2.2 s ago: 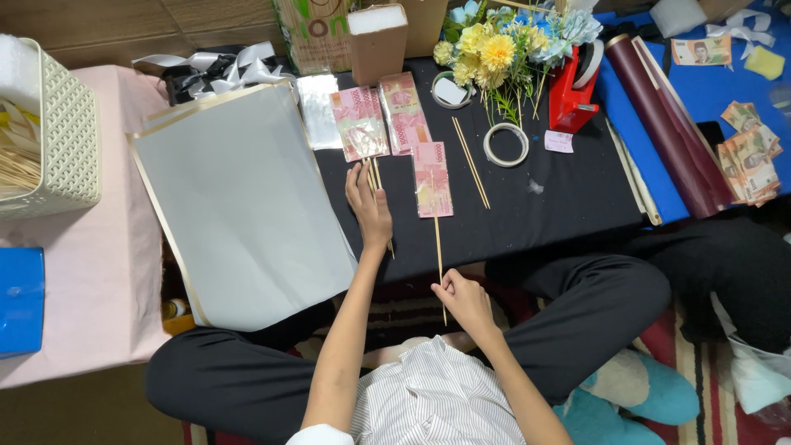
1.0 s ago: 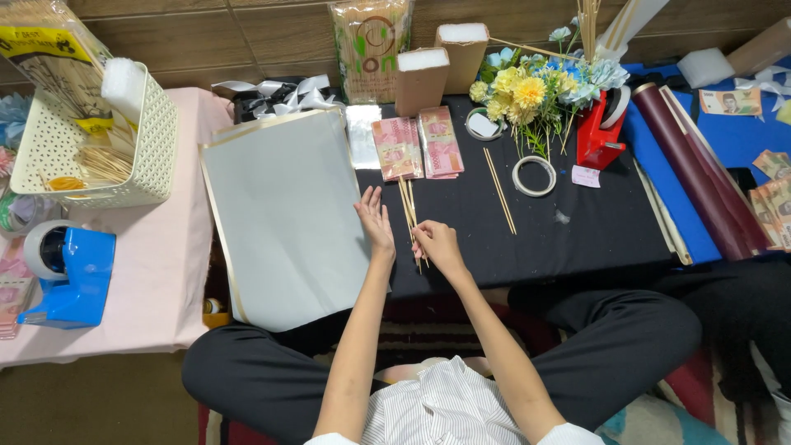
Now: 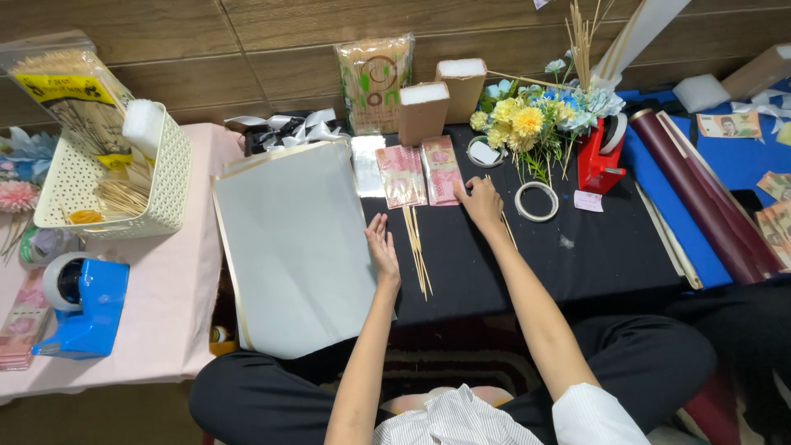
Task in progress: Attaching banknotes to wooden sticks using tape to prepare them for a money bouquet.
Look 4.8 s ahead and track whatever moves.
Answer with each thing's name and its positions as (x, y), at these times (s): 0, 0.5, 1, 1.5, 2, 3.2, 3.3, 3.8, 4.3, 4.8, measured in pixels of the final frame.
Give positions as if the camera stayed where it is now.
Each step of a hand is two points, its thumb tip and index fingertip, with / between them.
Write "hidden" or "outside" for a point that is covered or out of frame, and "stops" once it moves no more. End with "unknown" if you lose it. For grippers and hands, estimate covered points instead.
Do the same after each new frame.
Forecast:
pink banknote in clear sleeve: (441, 169) (447, 168) (447, 162) (479, 247) (473, 238) (470, 233) (469, 233) (474, 237) stops
left hand: (362, 228)/(377, 211) (364, 227)/(378, 211) (363, 228)/(377, 212) (362, 228)/(377, 212) (377, 225)/(387, 214) (456, 263)/(454, 242) stops
right hand: (457, 192)/(468, 189) (468, 187)/(474, 189) (467, 190)/(467, 184) (489, 208)/(480, 201) (474, 250)/(474, 234) (475, 247)/(477, 244) (475, 247)/(477, 244) (553, 157)/(561, 137) (587, 50)/(584, 33) (617, 15)/(614, 5)

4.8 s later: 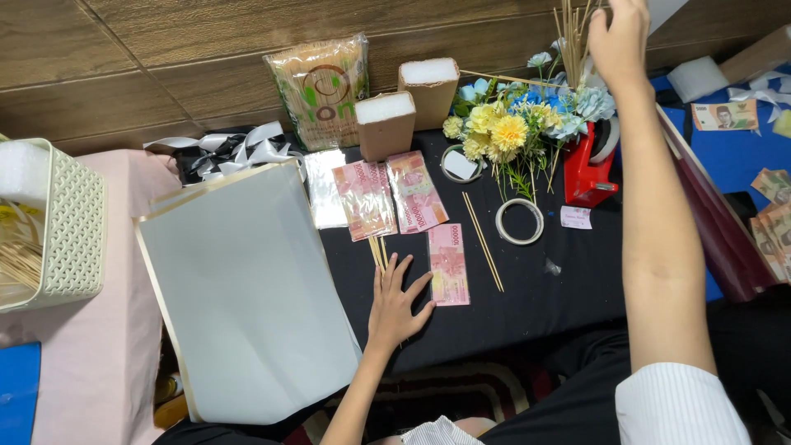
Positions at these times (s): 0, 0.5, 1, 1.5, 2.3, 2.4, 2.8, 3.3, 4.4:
wooden stick: hidden (609, 115) (461, 340) (463, 349) (458, 344) (457, 343) (459, 344) (462, 344) (456, 339)
left hand: (434, 302)/(429, 272) (437, 305)/(432, 279) (439, 309)/(432, 284) (438, 311)/(435, 286) (423, 303)/(436, 284) (423, 303)/(437, 283) (442, 304)/(446, 282) (444, 304)/(443, 283) (453, 312)/(444, 283)
right hand: (602, 12)/outside (661, 47)/(646, 43) (460, 277)/(455, 267) (455, 294)/(451, 279) (457, 301)/(449, 278) (457, 301)/(449, 278) (454, 302)/(450, 277) (458, 300)/(458, 291) (458, 299)/(452, 289)

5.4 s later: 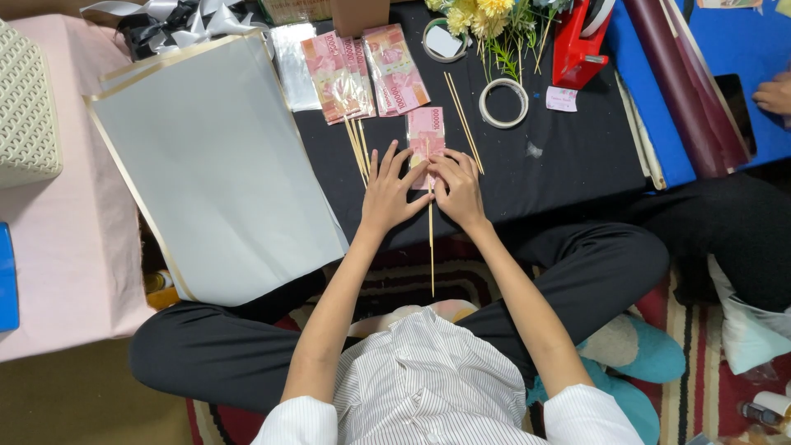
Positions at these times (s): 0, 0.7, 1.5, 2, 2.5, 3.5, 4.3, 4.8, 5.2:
right hand: (439, 175)/(428, 167) (436, 175)/(430, 167) (589, 90)/(600, 71) (587, 45)/(587, 48) (582, 60)/(582, 65) (441, 140)/(434, 104) (419, 140)/(412, 98) (420, 139)/(408, 94) (425, 142)/(422, 94)

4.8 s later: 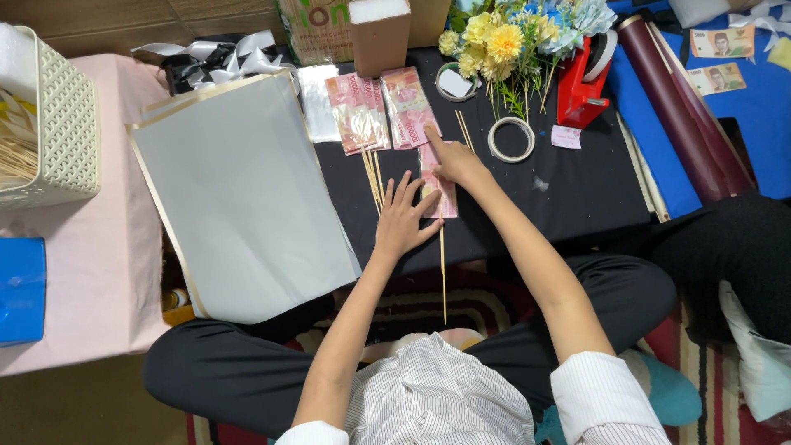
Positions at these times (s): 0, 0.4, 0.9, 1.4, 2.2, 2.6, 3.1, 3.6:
right hand: (435, 172)/(424, 130) (440, 175)/(438, 130) (446, 174)/(443, 128) (606, 109)/(614, 96) (596, 93)/(590, 97) (590, 121)/(590, 127) (492, 168)/(486, 164) (453, 199)/(436, 161)

